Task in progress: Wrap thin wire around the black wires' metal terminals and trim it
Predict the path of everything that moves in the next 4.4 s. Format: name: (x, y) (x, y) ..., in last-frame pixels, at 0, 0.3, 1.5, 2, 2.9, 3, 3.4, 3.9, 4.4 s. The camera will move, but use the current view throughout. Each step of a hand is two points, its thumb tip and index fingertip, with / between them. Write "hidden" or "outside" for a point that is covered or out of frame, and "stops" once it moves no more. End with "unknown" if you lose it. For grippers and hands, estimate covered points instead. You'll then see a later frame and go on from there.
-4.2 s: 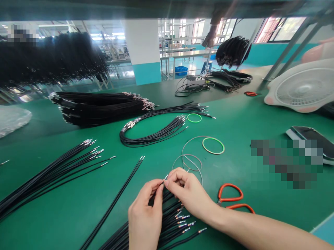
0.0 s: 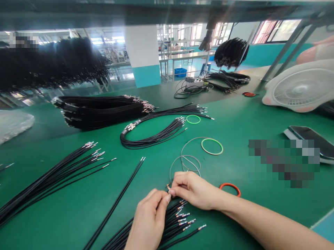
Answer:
red-handled scissors: (231, 190) (231, 190) (204, 202) (201, 203) (202, 200) (208, 192) (232, 181) (238, 183) (238, 183)
black wire with metal terminal: (169, 195) (170, 195) (175, 199) (176, 201) (175, 200) (175, 200) (176, 203) (175, 206) (173, 206)
small copper-colored strip: (169, 188) (168, 189) (172, 190) (172, 190) (160, 184) stops
left hand: (169, 194)/(172, 206) (171, 189)/(170, 198) (179, 199)/(178, 200) (178, 203)/(179, 201) (177, 202)/(178, 201) (177, 202)/(178, 199) (176, 205)/(175, 205) stops
right hand: (170, 189)/(175, 197) (175, 174)/(178, 183) (193, 211)/(194, 196) (192, 211)/(195, 197) (196, 199)/(197, 193) (207, 189)/(200, 184) (230, 172)/(226, 173) (178, 199)/(183, 208) (177, 204)/(180, 208)

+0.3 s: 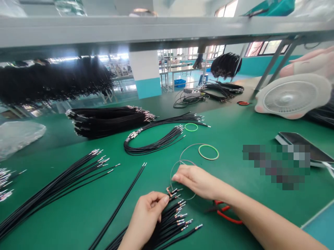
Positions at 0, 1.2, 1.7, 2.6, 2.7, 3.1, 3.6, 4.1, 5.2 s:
red-handled scissors: (223, 210) (201, 202) (199, 203) (200, 202) (206, 194) (229, 185) stops
black wire with metal terminal: (171, 199) (175, 202) (177, 204) (176, 204) (175, 203) (177, 206) (176, 208) (174, 208) hidden
small copper-colored strip: (169, 191) (172, 191) (172, 192) (161, 187) (161, 187) (161, 187) (161, 187) (161, 187) (160, 181)
left hand: (172, 192)/(171, 202) (179, 202)/(179, 204) (178, 206)/(179, 205) (178, 206)/(178, 205) (177, 205)/(178, 203) (176, 208)/(175, 209) (175, 207)/(179, 210) (175, 208)/(177, 209) (128, 188)/(131, 188)
right hand: (175, 177)/(178, 186) (193, 214)/(194, 199) (192, 213)/(195, 200) (195, 203)/(196, 197) (206, 193)/(199, 188) (228, 177)/(225, 178) (177, 201)/(183, 210) (177, 205)/(180, 210) (164, 181)/(164, 180)

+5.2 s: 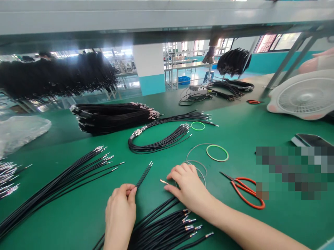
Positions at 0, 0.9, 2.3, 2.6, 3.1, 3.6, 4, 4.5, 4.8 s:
black wire with metal terminal: (147, 172) (159, 182) (158, 180) (157, 181) (158, 185) (161, 188) (160, 188) (160, 187) (160, 181)
small copper-colored strip: (164, 182) hidden hidden (166, 184) (167, 185) (168, 187) (173, 186) (179, 173) (182, 166)
loop of thin gray wire: (197, 167) (197, 167) (197, 167) (197, 167) (197, 167) (197, 167) (197, 167) (197, 167) (190, 179)
left hand: (132, 187)/(134, 186) (159, 183)/(158, 176) (162, 182)/(163, 184) (162, 181)/(163, 185) (162, 187)/(163, 179) (161, 189)/(166, 185) (159, 189)/(162, 186) (162, 189)/(159, 180) (160, 187)/(156, 174)
right hand: (168, 181)/(169, 181) (170, 176)/(169, 180) (168, 184)/(168, 191) (170, 181)/(169, 187) (169, 184)/(168, 184) (168, 185)/(172, 187) (172, 179)/(170, 178) (172, 177)/(169, 180) (182, 159)/(182, 159)

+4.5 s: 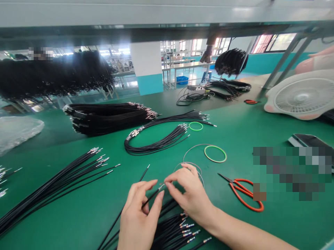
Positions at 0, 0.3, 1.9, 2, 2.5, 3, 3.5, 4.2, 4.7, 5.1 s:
black wire with metal terminal: (157, 191) (157, 185) (154, 181) (155, 179) (165, 188) (166, 187) (167, 190) (168, 193) (170, 192) (170, 193)
small copper-colored strip: (176, 176) (179, 169) (183, 168) (183, 168) hidden hidden hidden (177, 190) (174, 200) (174, 200)
loop of thin gray wire: (191, 167) (187, 183) (192, 183) (191, 184) (192, 178) stops
right hand: (169, 179)/(166, 182) (180, 161)/(180, 161) (183, 166)/(186, 171) (182, 167)/(185, 173) (176, 201)/(175, 206) (175, 204)/(171, 212) (177, 199)/(175, 203) (179, 190)/(182, 198) (175, 199)/(178, 206) (175, 200)/(178, 205)

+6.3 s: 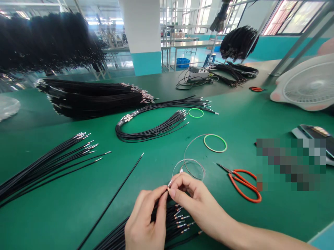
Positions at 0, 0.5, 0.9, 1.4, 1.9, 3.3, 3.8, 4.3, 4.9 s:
black wire with metal terminal: (166, 190) (166, 190) (167, 190) (164, 189) (164, 190) (154, 183) (163, 188) (160, 186) (164, 187)
small copper-colored strip: (169, 190) (169, 190) (170, 190) (168, 188) hidden (161, 187) (166, 189) (170, 180) (167, 188)
left hand: (164, 195)/(169, 189) (163, 196)/(165, 189) (163, 196)/(168, 189) (163, 192)/(164, 186) (165, 186)/(165, 191) (156, 181)/(156, 185) (163, 187)/(167, 184) (158, 182)/(163, 180) (164, 192)/(157, 180)
right hand: (169, 188)/(173, 195) (170, 190)/(175, 198) (169, 189)/(174, 197) (169, 188)/(172, 196) (168, 189)/(170, 195) (167, 188)/(167, 197) (169, 188)/(170, 196) (172, 182)/(175, 191) (170, 187)/(174, 197)

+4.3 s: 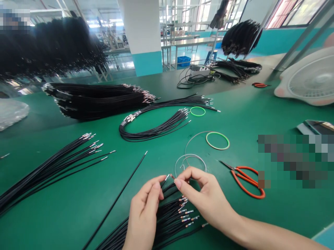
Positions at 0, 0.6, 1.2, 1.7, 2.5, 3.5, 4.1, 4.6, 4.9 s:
small copper-colored strip: (173, 177) (170, 184) (175, 180) (171, 186) (173, 184) hidden (166, 185) (165, 188) (164, 188)
left hand: (161, 179)/(166, 177) (168, 189)/(161, 178) (165, 189)/(166, 180) (165, 190)/(170, 176) (166, 192)/(171, 181) (166, 181)/(167, 184) (163, 181)/(164, 181) (163, 183)/(165, 190) (162, 183)/(164, 188)
right hand: (175, 178)/(178, 187) (174, 184)/(178, 194) (177, 178)/(183, 187) (174, 185)/(180, 194) (175, 183)/(180, 193) (171, 185)/(173, 194) (169, 185)/(171, 193) (169, 187)/(170, 196) (170, 187)/(170, 196)

